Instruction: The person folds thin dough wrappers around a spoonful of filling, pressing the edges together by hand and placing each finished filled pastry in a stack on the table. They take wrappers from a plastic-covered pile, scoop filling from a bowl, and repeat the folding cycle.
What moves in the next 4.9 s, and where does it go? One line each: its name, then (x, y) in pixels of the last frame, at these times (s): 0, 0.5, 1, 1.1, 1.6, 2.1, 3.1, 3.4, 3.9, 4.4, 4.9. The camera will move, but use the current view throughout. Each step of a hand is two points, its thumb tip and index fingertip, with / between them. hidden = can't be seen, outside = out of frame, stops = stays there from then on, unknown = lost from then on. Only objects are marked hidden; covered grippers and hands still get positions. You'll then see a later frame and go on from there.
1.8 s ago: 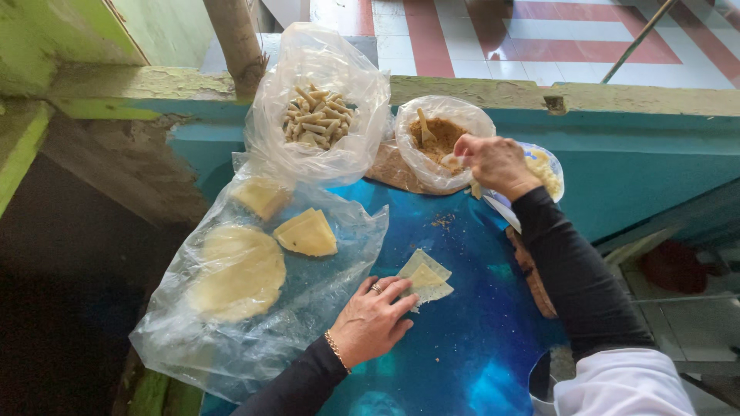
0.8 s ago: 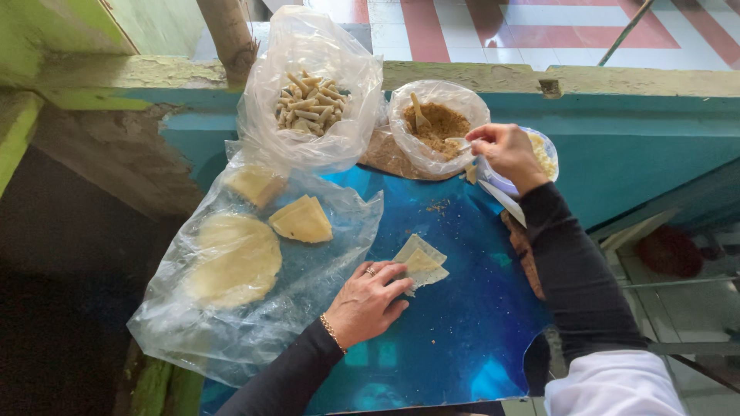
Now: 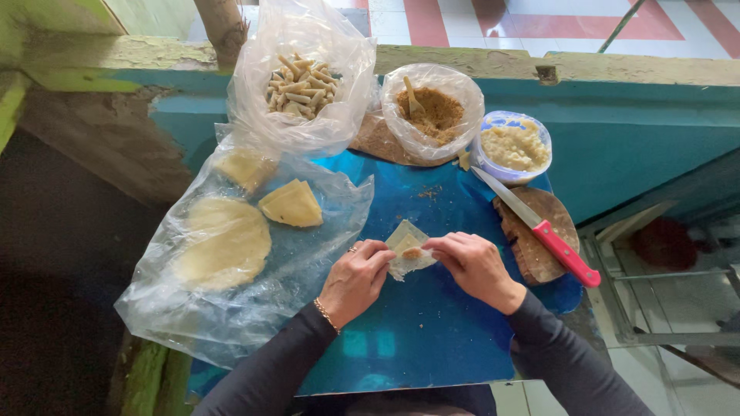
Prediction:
small clear plastic spoon: (417, 251) (416, 255) (420, 260) (429, 240) (438, 183) (447, 129) stops
thin dough wrapper: (408, 248) (408, 248) (409, 249) (410, 249) (411, 249) (409, 248) (407, 241) (403, 235) stops
left hand: (386, 267)/(391, 255) (384, 269)/(388, 261) (383, 264)/(380, 265) (384, 263)/(381, 264) (388, 260)/(383, 260) (397, 268)/(393, 256) (399, 264)/(402, 260) (399, 252)/(399, 248) (400, 249)/(401, 247) (401, 252)/(400, 248) (398, 243)/(396, 240)
right hand: (437, 255)/(429, 245) (449, 267)/(430, 252) (452, 262)/(436, 252) (455, 246)/(443, 235) (444, 141)/(438, 128) (426, 263)/(434, 256) (411, 267)/(414, 258) (406, 254)/(412, 248) (408, 257)/(412, 248) (404, 248)/(411, 242) (409, 248)/(411, 245)

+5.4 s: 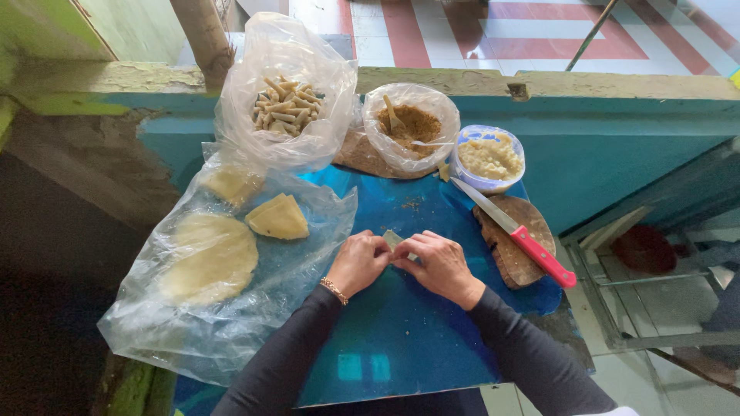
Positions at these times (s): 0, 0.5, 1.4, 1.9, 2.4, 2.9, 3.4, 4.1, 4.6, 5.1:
left hand: (387, 253)/(386, 252) (387, 260)/(384, 256) (383, 250)/(383, 248) (385, 247)/(386, 243) (385, 231)/(381, 230) (317, 124)/(294, 97) (378, 274)/(376, 263) stops
right hand: (398, 260)/(400, 255) (394, 261)/(399, 255) (398, 251)/(397, 249) (403, 251)/(397, 243) (401, 241)/(396, 214) (412, 239)/(413, 226) (496, 193)/(501, 177) (511, 192)/(506, 178) stops

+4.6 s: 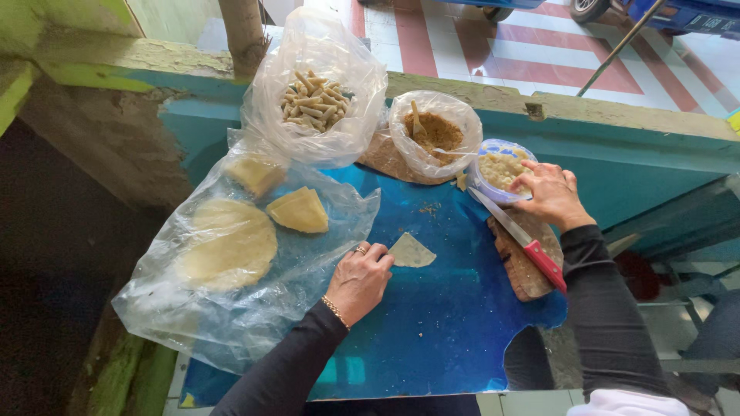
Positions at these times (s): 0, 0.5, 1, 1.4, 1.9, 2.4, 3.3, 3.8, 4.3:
right hand: (517, 206)/(514, 193) (519, 202)/(513, 194) (443, 254)/(406, 237) (435, 250)/(404, 239) (519, 217)/(507, 197) (465, 143)/(463, 147) (469, 134)/(461, 137) (473, 145)/(468, 146) (454, 147)/(450, 150)

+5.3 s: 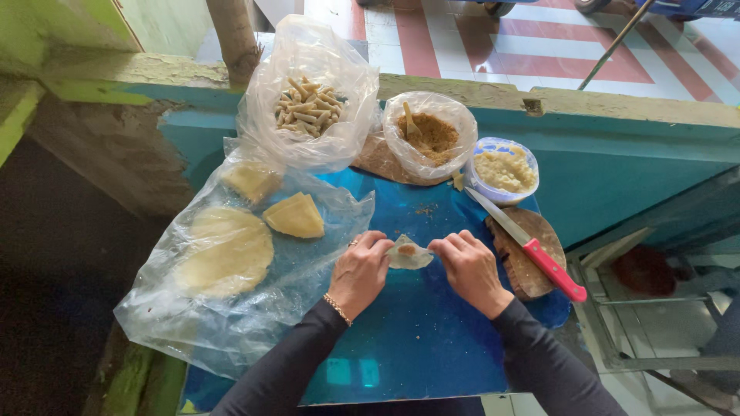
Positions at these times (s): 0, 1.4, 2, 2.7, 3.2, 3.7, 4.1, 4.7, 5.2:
small clear plastic spoon: (416, 250) hidden (450, 144) stops
left hand: (387, 259)/(390, 247) (389, 262)/(384, 257) (387, 265)/(376, 258) (396, 273)/(399, 261) (397, 252)/(395, 251) (396, 250)/(395, 247) (401, 253)/(397, 251) (401, 250)/(398, 249) (398, 241)/(395, 241)
right hand: (439, 252)/(433, 248) (445, 141)/(445, 146) (425, 258)/(428, 256) (415, 270)/(414, 255) (403, 260)/(405, 252) (410, 265)/(408, 259) (401, 254)/(409, 246) (407, 249)/(410, 245) (416, 246)/(408, 234)

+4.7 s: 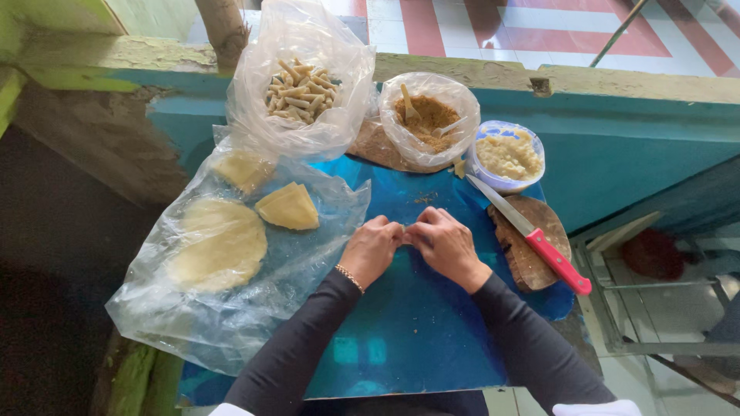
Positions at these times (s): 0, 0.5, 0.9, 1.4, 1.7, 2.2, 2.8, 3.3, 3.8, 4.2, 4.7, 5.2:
small bunch of triangular dough wrappers: (288, 206) (288, 206) (288, 206) (288, 206) (289, 205) (322, 176) (382, 231) (389, 231) (396, 229) (394, 251) (399, 239) (390, 232)
left hand: (401, 238)/(398, 237) (397, 229)/(395, 229) (359, 190)/(367, 182) (275, 193)/(274, 182) (281, 194)/(279, 191) (291, 193)/(280, 181) (379, 234)/(381, 209) (392, 246)/(381, 221) (391, 246)/(393, 221) (397, 244)/(392, 229) (394, 250)/(399, 232) (381, 235)/(374, 219)
right hand: (406, 238)/(409, 233) (415, 235)/(407, 223) (402, 217)/(403, 208) (322, 128)/(300, 123) (306, 214)/(306, 204) (344, 170)/(334, 172) (405, 248)/(396, 229) (402, 255)/(402, 243) (409, 246)/(407, 234) (406, 254)/(406, 244) (425, 230)/(417, 233) (442, 220)/(443, 218)

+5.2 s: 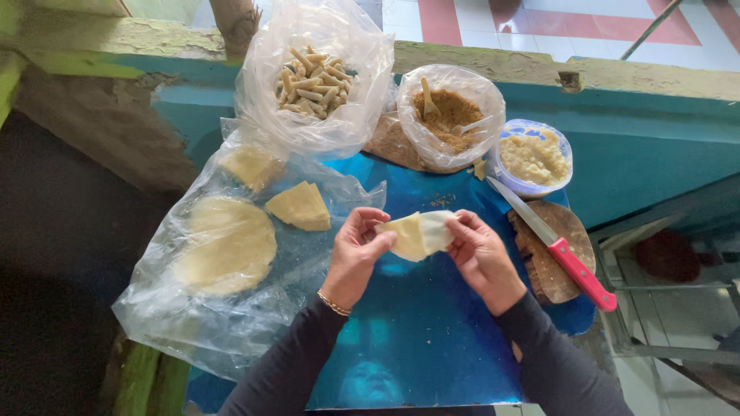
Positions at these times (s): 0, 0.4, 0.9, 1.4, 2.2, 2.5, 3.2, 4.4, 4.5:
small bunch of triangular dough wrappers: (404, 237) (366, 219) (401, 242) (413, 245) (416, 251) (414, 250) (367, 219) (377, 225) (379, 226)
thin dough wrapper: (436, 230) (438, 211) (417, 237) stops
thin dough wrapper: hidden hidden hidden hidden hidden (428, 239) (416, 249) (418, 257) (417, 258)
left hand: (392, 235)/(386, 218) (360, 213)/(354, 195) (401, 236)/(399, 223) (408, 243)/(405, 227) (411, 248)/(407, 233) (406, 248)/(408, 231) (355, 211)/(352, 194) (365, 215)/(363, 200) (368, 217)/(366, 202)
right hand: (456, 221)/(457, 218) (438, 223)/(440, 217) (421, 245)/(423, 231) (421, 253)/(417, 243) (428, 246)/(423, 242) (440, 234)/(429, 229) (422, 262)/(425, 255) (418, 276)/(414, 260) (415, 280)/(413, 260)

